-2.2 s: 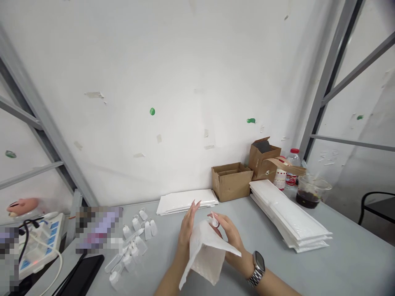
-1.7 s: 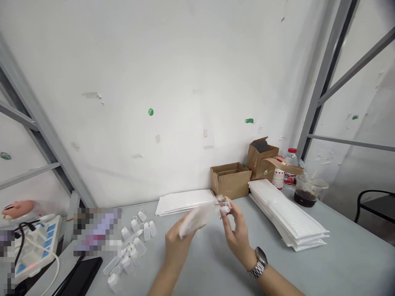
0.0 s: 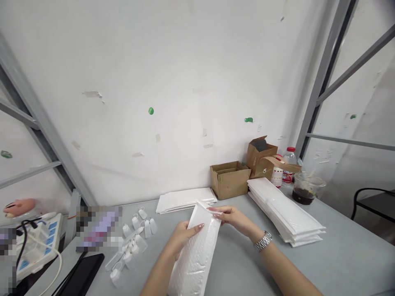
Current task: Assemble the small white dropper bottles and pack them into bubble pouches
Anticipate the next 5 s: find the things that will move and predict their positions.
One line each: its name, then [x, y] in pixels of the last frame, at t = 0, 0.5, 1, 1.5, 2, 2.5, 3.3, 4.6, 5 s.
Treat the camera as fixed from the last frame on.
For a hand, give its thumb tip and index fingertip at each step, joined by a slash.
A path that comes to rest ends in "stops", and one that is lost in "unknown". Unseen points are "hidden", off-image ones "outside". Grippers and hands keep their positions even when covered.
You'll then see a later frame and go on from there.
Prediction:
white bubble pouch: [196, 251] [208, 264] [250, 226] [282, 198] [282, 201] [281, 202] [298, 204] [227, 217] [251, 210]
left hand: [204, 224]/[205, 226] [208, 224]/[207, 228] [200, 216]/[201, 209] [200, 217]/[202, 211] [202, 218]/[201, 211] [203, 218]/[199, 209] [204, 219]/[199, 208] [210, 231]/[207, 215] [198, 215]/[193, 202]
right hand: [216, 213]/[209, 210] [219, 243]/[214, 226] unknown

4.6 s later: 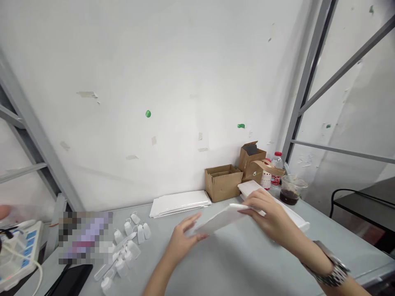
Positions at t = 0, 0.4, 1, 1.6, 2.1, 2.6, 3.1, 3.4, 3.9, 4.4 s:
white bubble pouch: [221, 219] [244, 211] [269, 202] [270, 205] stops
white bubble pouch: [180, 201] [180, 201] [180, 201] [180, 201] [180, 201] [179, 201] [189, 184] [205, 252] [201, 261] [203, 271]
small white dropper bottle: [107, 285] [107, 285] [107, 285] [107, 285] [107, 285] [107, 285] [107, 285] [107, 285] [107, 284] [180, 235]
left hand: [205, 233]/[202, 217] [193, 217]/[188, 204] [194, 218]/[189, 206] [201, 231]/[201, 221] [167, 292]/[172, 273] [122, 267]/[104, 255] [129, 256]/[114, 247] [116, 280]/[97, 269] [118, 280]/[104, 279] [181, 244]/[181, 231]

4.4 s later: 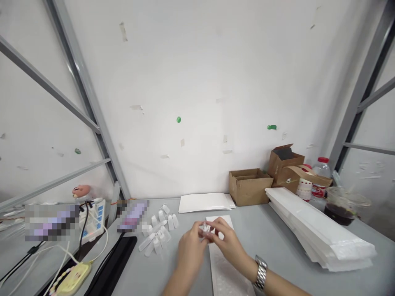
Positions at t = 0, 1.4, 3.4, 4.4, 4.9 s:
white bubble pouch: [227, 267] [221, 254] [215, 256] stops
left hand: [205, 237]/[206, 226] [223, 231]/[221, 228] [206, 211]/[208, 212] [212, 213]/[213, 215] unknown
right hand: [208, 232]/[203, 226] [234, 208]/[233, 209] [197, 201]/[198, 204] [201, 209]/[202, 211] [156, 238]/[156, 239]

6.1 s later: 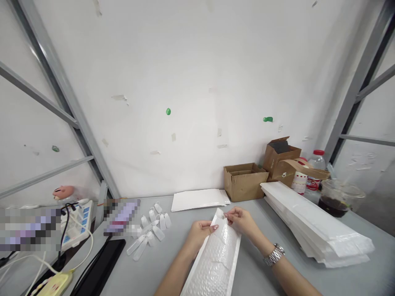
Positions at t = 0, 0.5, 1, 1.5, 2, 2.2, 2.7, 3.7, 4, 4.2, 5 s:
white bubble pouch: [214, 257] [212, 250] [211, 257] [207, 260] [222, 270] [223, 271] [320, 211] [306, 205] [304, 204] [306, 206] [302, 203]
left hand: [219, 226]/[221, 225] [206, 213]/[207, 214] [210, 220]/[210, 216] [208, 218]/[208, 222] [227, 236]/[228, 232] [232, 241]/[228, 234] [208, 213]/[212, 213] [205, 214]/[211, 213] [206, 215]/[212, 214] [206, 215]/[212, 214] [205, 216]/[207, 214]
right hand: [223, 213]/[228, 218] [225, 209]/[223, 208] [220, 222]/[213, 216] [217, 227]/[215, 220] [233, 256]/[232, 244] [232, 268]/[246, 263] outside/[388, 247] [362, 238]/[341, 225] [358, 232]/[336, 220] [379, 244]/[343, 224] [312, 233]/[304, 219]

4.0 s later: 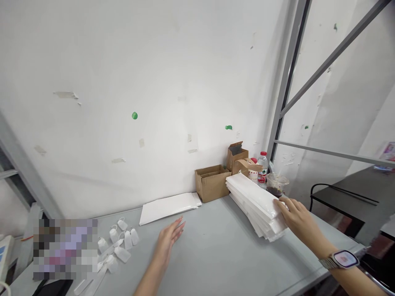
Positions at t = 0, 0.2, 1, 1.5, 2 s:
right hand: [286, 209]/[274, 203] [296, 215]/[278, 205] [261, 216]/[256, 206] [260, 200]/[258, 190] [255, 197]/[254, 187]

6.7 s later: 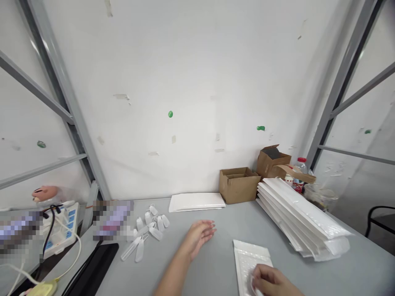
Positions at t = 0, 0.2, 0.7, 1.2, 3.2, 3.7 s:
white bubble pouch: [253, 270] [229, 265] [204, 254] [207, 250] [209, 257] hidden
small white dropper bottle: [254, 284] [230, 266] [213, 239] hidden hidden hidden
left hand: [211, 224]/[213, 223] [205, 220]/[206, 218] [204, 217]/[201, 213] [211, 224]/[210, 223] [207, 219]/[207, 222] unknown
right hand: [246, 277]/[254, 284] [222, 246]/[226, 251] [210, 226]/[212, 229] [230, 203]/[227, 205] [214, 211]/[216, 218] [156, 233]/[156, 228]

